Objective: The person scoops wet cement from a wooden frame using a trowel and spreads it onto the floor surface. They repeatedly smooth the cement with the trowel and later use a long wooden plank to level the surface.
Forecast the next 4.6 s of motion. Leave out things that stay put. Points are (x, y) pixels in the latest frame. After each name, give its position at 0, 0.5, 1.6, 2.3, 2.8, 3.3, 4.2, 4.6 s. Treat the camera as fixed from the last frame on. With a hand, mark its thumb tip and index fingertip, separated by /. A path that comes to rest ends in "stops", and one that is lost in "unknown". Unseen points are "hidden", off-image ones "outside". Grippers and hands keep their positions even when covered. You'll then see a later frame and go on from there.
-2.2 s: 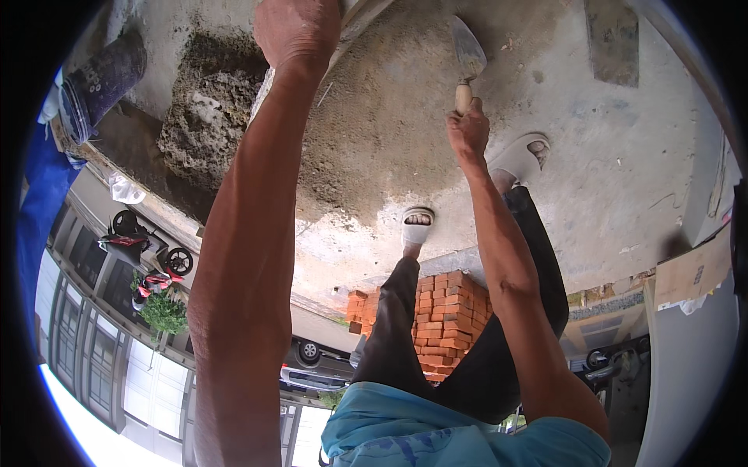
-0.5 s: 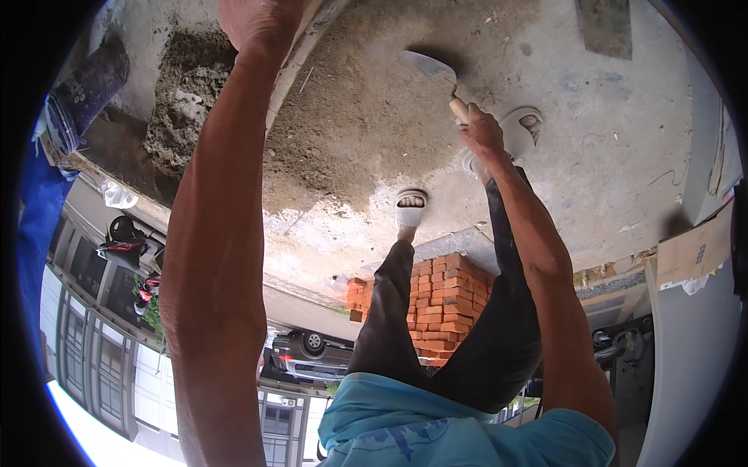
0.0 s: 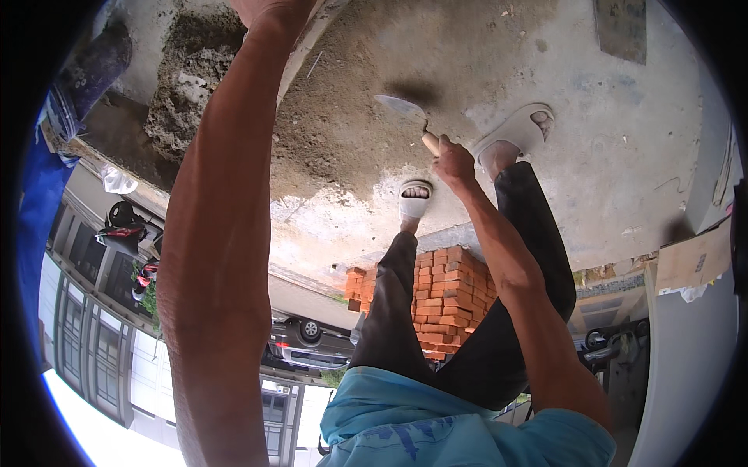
metal trowel with wooden handle: (416, 114) (405, 119) (551, 52) (520, 54) (552, 43) (574, 49) (449, 78) (552, 25)
right hand: (439, 157)/(445, 146) (426, 152)/(431, 143) (552, 92)/(562, 86) (519, 105)/(529, 98) (551, 86)/(559, 82) (554, 89)/(561, 86) (465, 116)/(470, 108) (501, 53)/(513, 53)

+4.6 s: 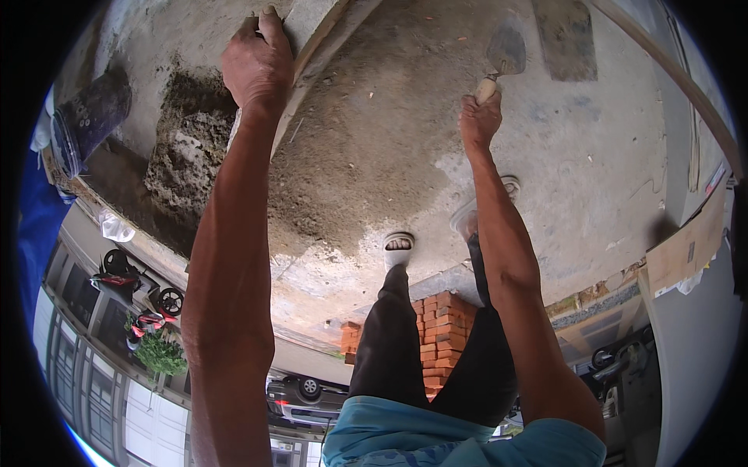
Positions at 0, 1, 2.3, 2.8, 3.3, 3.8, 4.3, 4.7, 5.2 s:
metal trowel with wooden handle: (500, 64) (385, 78) (372, 108) (378, 154) (382, 191) (481, 154) (472, 136) (397, 192) (404, 188)
left hand: (268, 11)/(270, 34) (269, 4)/(266, 27) (266, 8)/(263, 31) (262, 7)/(258, 26) outside/(260, 21) outside/(249, 21) outside/(249, 25) (248, 2)/(239, 24) (248, 8)/(245, 34)
right hand: (458, 102)/(469, 99) (388, 122)/(399, 111) (382, 150)/(390, 139) (396, 194)/(402, 183) (411, 221)/(412, 209) (474, 192)/(482, 185) (461, 180)/(470, 174) (424, 217)/(426, 208) (428, 205)/(429, 196)

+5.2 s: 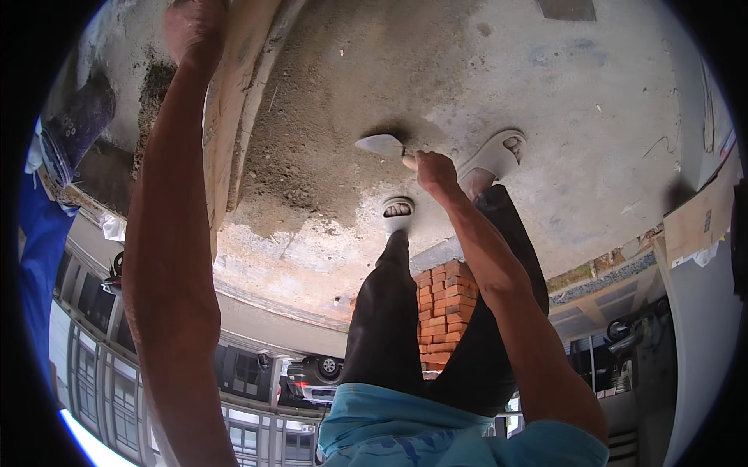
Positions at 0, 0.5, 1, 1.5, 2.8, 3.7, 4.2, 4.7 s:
metal trowel with wooden handle: (393, 148) (479, 59) (482, 56) (476, 81) (453, 78) (427, 140) (462, 186) (526, 183)
left hand: outside/(188, 13) outside/(199, 6) outside/(199, 9) outside/(198, 6) outside/(192, 11) outside/(193, 11) outside/(197, 13) (215, 60)/(195, 56)
right hand: (421, 164)/(422, 154) (453, 102)/(462, 100) (452, 104)/(460, 103) (465, 129)/(472, 125) (456, 130)/(464, 123) (452, 192)/(457, 189) (457, 265)/(455, 256) (484, 244)/(488, 242)

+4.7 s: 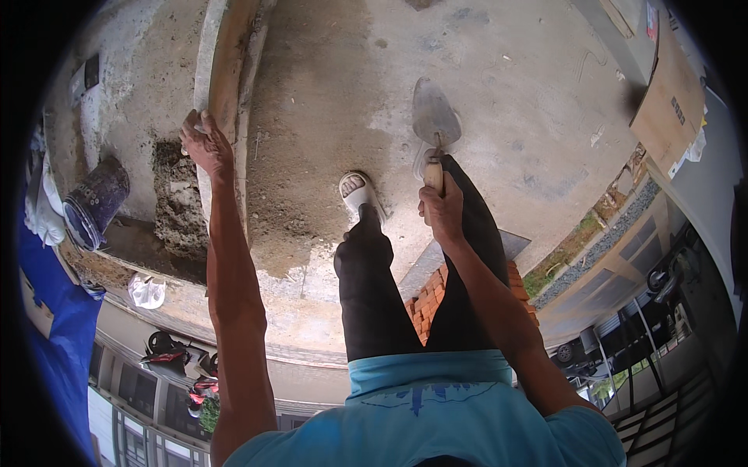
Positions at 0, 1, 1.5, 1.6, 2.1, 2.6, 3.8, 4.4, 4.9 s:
metal trowel with wooden handle: (436, 131) (519, 237) (565, 176) (567, 163) (569, 126) (617, 118) hidden hidden hidden
left hand: (209, 114)/(196, 116) (301, 322)/(304, 318) (349, 320)/(351, 310) (364, 317)/(368, 308) (314, 293)/(321, 284) (216, 279)/(229, 274) (247, 294)/(261, 283) (336, 294)/(349, 283) (315, 281)/(328, 268)
right hand: (423, 189)/(427, 188) (515, 259)/(515, 265) (567, 198)/(559, 220) (570, 183)/(565, 205) (575, 152)/(581, 179) (627, 130)/(624, 155) unknown

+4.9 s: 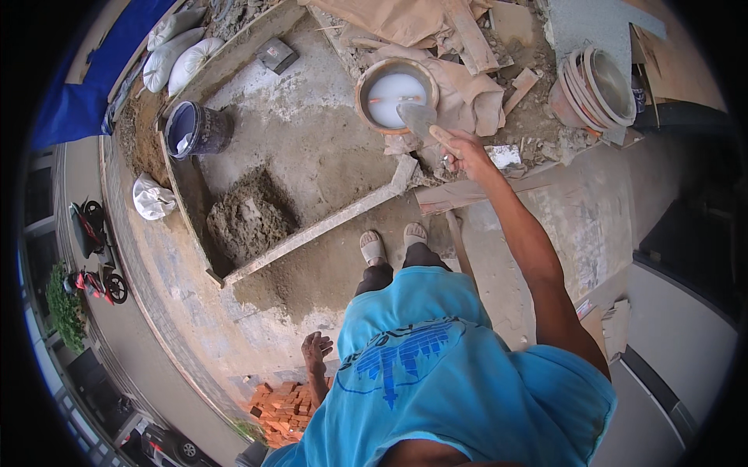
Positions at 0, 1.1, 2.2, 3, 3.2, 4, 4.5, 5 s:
metal trowel with wooden handle: (425, 126) (411, 112) stops
hoe with long wooden handle: (459, 245) (459, 244) (471, 253) (461, 272) (455, 271) (393, 295) (343, 286) (356, 270)
left hand: (317, 334)/(319, 333) (308, 313)/(311, 313) (340, 318)/(341, 316) (350, 380)/(355, 379) (358, 382)/(362, 380) (350, 343)/(356, 339) (350, 277)/(360, 276) (370, 256)/(372, 261)
right hand: (449, 141)/(443, 135) (460, 278)/(470, 276) (482, 300)/(478, 299) (488, 300)/(490, 297) (485, 300)/(487, 297) (442, 317)/(438, 303) (387, 305)/(382, 294) (428, 279)/(419, 270)

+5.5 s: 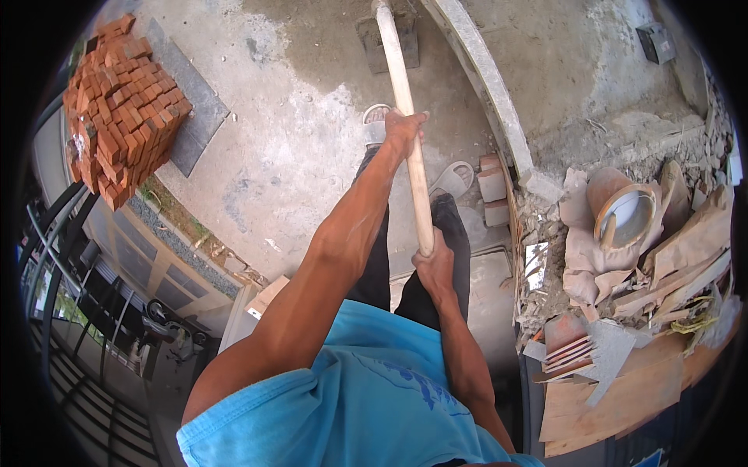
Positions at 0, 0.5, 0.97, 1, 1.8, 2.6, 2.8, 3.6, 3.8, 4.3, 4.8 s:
hoe with long wooden handle: (404, 103) (435, 96) (438, 107) (438, 108) (450, 137) (428, 177) (423, 142) (434, 135) (443, 151) (431, 185) (420, 139)
left hand: (429, 114)/(416, 115) (453, 101)/(443, 104) (447, 98)/(441, 101) (446, 99)/(441, 102) (457, 141)/(452, 142) (443, 191)/(436, 190) (438, 152)/(432, 152) (445, 143)/(440, 146) (452, 159)/(447, 160) (445, 192)/(439, 191) (437, 139)/(429, 141)
right hand: (423, 250)/(428, 228) (453, 230)/(456, 210) (453, 235)/(457, 213) (453, 237)/(457, 214) (457, 266)/(461, 248) (432, 308)/(439, 287) (440, 272)/(444, 252) (456, 269)/(458, 248) (455, 280)/(459, 260) (448, 307)/(454, 286) (464, 253)/(467, 232)

